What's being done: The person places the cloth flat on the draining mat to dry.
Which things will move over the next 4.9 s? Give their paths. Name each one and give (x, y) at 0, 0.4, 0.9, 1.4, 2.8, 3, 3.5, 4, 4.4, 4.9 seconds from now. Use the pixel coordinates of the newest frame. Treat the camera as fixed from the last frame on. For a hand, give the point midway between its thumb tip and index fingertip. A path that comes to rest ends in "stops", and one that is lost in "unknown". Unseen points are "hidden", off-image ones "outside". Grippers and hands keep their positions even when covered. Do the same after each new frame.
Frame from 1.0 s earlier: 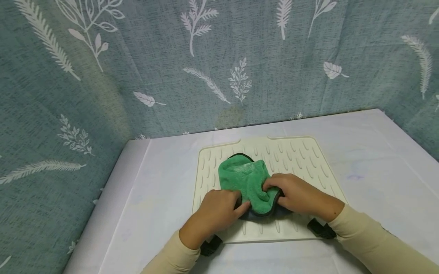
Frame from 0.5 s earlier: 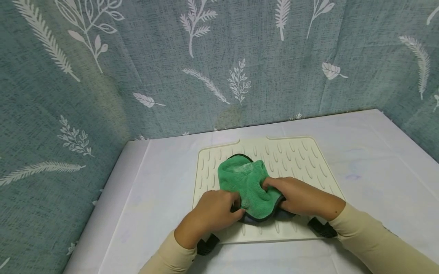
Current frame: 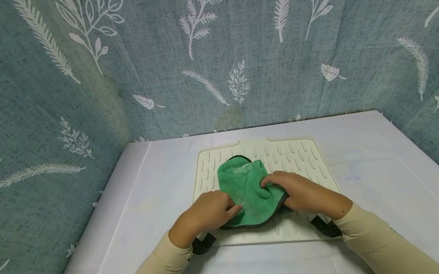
green cloth with black trim: (250, 192) (248, 195) (248, 196) (242, 189) (239, 188) (238, 191) (239, 196) (243, 196) stops
left hand: (227, 211) (219, 200) (218, 201) (208, 188) (199, 187) (201, 189) (209, 162) (228, 161) (231, 160) (226, 163)
right hand: (268, 191) (269, 191) (269, 198) (268, 189) (274, 190) (273, 201) (269, 211) (267, 172) (265, 177) (259, 166)

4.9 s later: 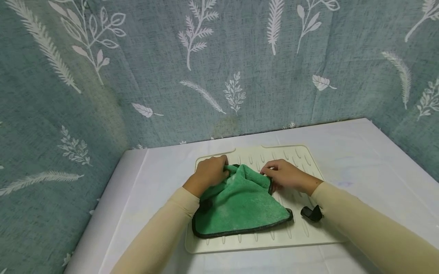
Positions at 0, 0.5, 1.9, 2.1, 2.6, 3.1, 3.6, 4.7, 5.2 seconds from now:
green cloth with black trim: (240, 202) (241, 194) (242, 181) (243, 182) (243, 185) (244, 185) (242, 185) (245, 198) (245, 197)
left hand: (223, 169) (212, 158) (202, 148) (202, 150) (203, 157) (214, 198) (212, 222) (201, 235) (229, 227)
right hand: (255, 172) (258, 161) (262, 144) (262, 140) (259, 145) (267, 194) (278, 204) (278, 211) (279, 160)

